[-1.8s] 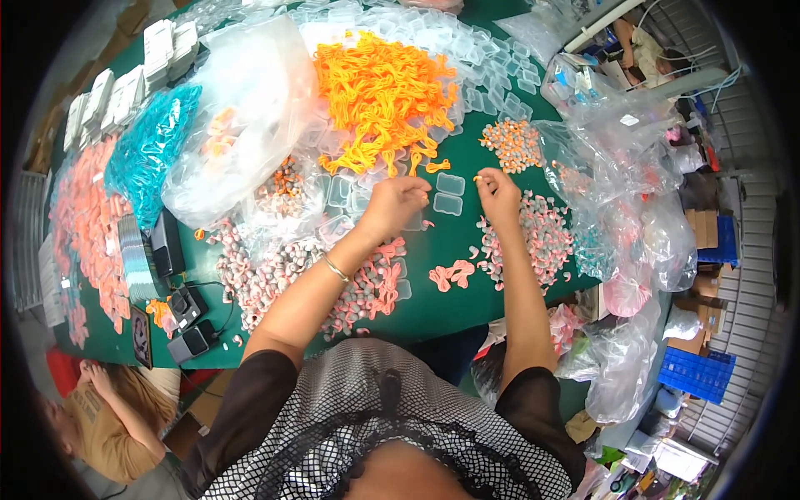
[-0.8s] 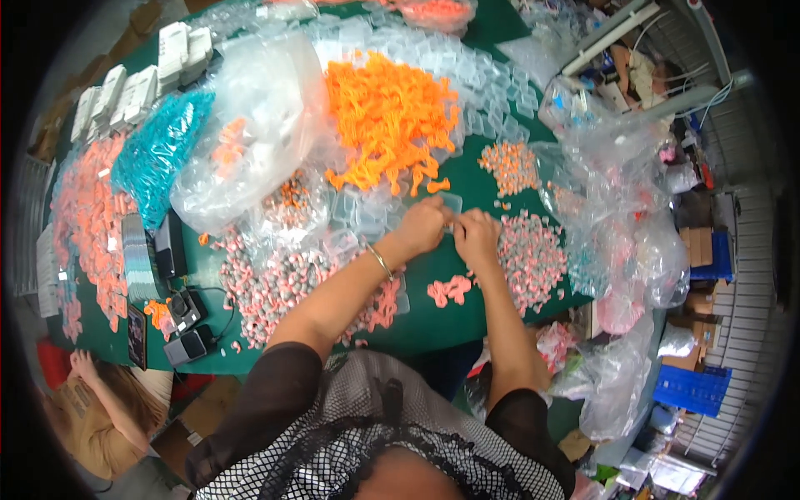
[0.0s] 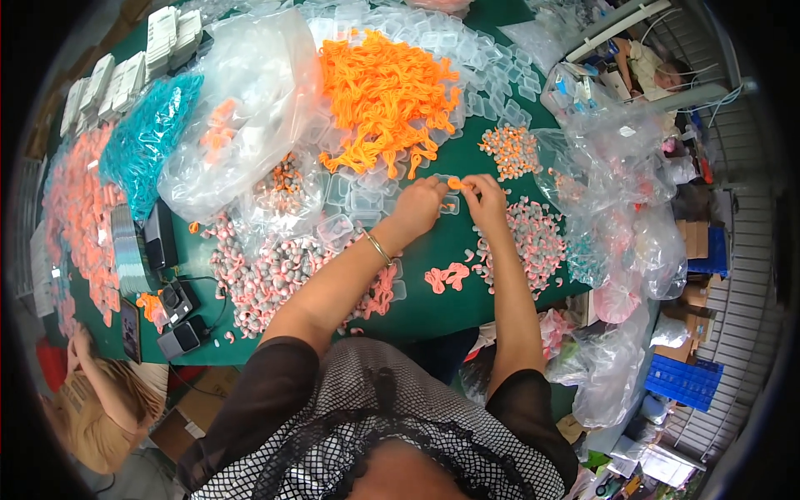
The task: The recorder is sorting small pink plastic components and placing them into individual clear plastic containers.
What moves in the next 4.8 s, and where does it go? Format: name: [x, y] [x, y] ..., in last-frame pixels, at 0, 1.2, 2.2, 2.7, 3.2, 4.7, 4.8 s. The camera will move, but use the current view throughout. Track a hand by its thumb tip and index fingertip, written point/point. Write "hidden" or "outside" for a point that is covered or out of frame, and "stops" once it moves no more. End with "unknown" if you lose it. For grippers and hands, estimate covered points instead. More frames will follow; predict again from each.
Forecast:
clear hinged plastic container: [448, 203] [449, 204] [218, 121] [225, 110] stops
orange cord bundle: [456, 184] [449, 206] hidden hidden hidden hidden hidden
left hand: [435, 208]/[443, 193] [436, 210]/[448, 186] [211, 116]/[206, 108] [316, 193]/[319, 179] [321, 181]/[324, 177] [293, 191]/[298, 179] [294, 188]/[297, 180]
right hand: [463, 191]/[465, 184] [457, 205]/[461, 190] [420, 210]/[420, 197] [389, 190]/[387, 172] [449, 171]/[448, 163] [490, 155]/[489, 148] [487, 157]/[487, 150]

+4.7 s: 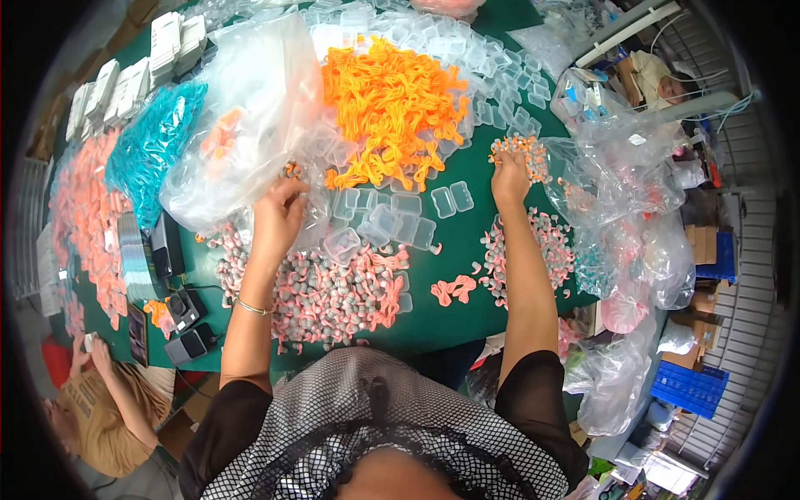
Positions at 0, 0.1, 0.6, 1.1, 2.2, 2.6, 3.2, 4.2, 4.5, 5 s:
clear hinged plastic container: [452, 200] [452, 200] [452, 200] [452, 200] [453, 195] [455, 198] [458, 201] [465, 214] [465, 222] [228, 110]
orange cord bundle: hidden hidden hidden hidden [433, 166] [427, 174] [464, 206] [464, 216] hidden hidden
left hand: [301, 201]/[305, 189] [302, 198]/[305, 190] [398, 214]/[397, 199] [443, 198]/[448, 193] [444, 218]/[452, 203] [447, 221]/[446, 211] [446, 222]/[451, 203] [451, 219]/[457, 202] [460, 225]/[454, 220] [224, 105]/[216, 103]
right hand: [500, 164]/[499, 157] [498, 167]/[497, 159] [487, 197]/[484, 190] [463, 210]/[463, 202] [462, 191]/[462, 186] [430, 172]/[439, 179] [467, 210]/[471, 201] [466, 222]/[468, 207] [464, 230]/[463, 215] [406, 210]/[407, 189]

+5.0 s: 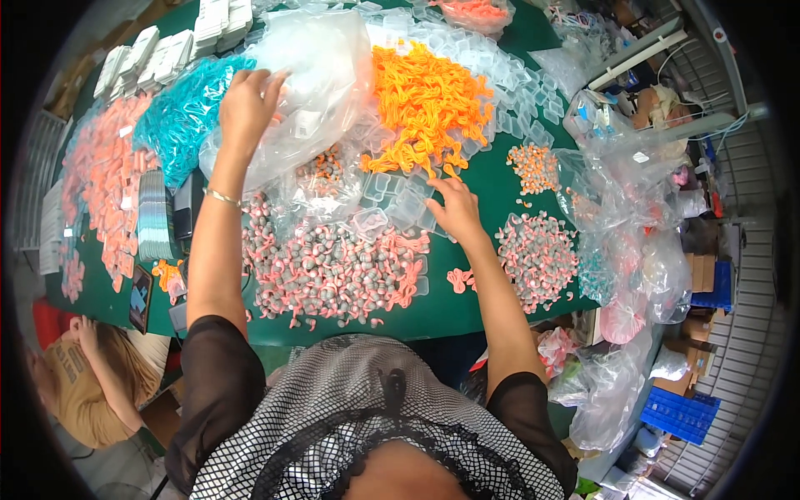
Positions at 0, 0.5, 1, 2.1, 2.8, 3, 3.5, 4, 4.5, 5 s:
clear hinged plastic container: [279, 85] [299, 85] stops
left hand: [278, 78]/[269, 75] [339, 143]/[346, 132] [408, 194]/[409, 187] [330, 172]/[334, 163] [336, 170]/[334, 167] [337, 166]/[337, 160] [449, 209]/[453, 205] [465, 213]/[466, 210] [460, 216]/[458, 214] [459, 226]/[460, 215]
right hand: [428, 202]/[430, 183] [424, 197]/[433, 183] [469, 192]/[472, 185] [478, 205]/[482, 194] [474, 208]/[475, 200] [501, 196]/[501, 188] [516, 178]/[519, 172] [514, 175]/[516, 171] [474, 216]/[476, 211] [458, 188]/[460, 182]

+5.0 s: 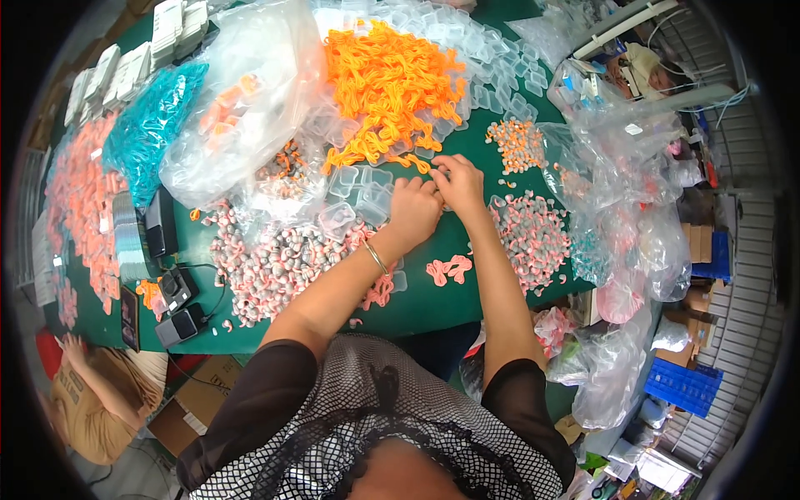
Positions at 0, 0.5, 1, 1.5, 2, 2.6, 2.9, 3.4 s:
clear hinged plastic container: [446, 188] [448, 188] [449, 189] [449, 190] [454, 197] [452, 207] [295, 111] [218, 119]
orange cord bundle: [419, 164] [419, 164] [461, 187] [452, 198] [452, 203] hidden hidden hidden
left hand: [437, 212]/[437, 201] [438, 207]/[438, 204] [436, 212]/[438, 198] [436, 213]/[441, 192] [437, 211]/[445, 180] [443, 210]/[440, 200] [304, 114]/[292, 109] [223, 120]/[212, 117]
right hand: [433, 172]/[434, 164] [421, 170]/[426, 159] [469, 193]/[472, 184] [458, 195]/[459, 184] [463, 196]/[468, 182] [449, 214]/[451, 198] [433, 172]/[434, 159] [452, 185]/[457, 182]

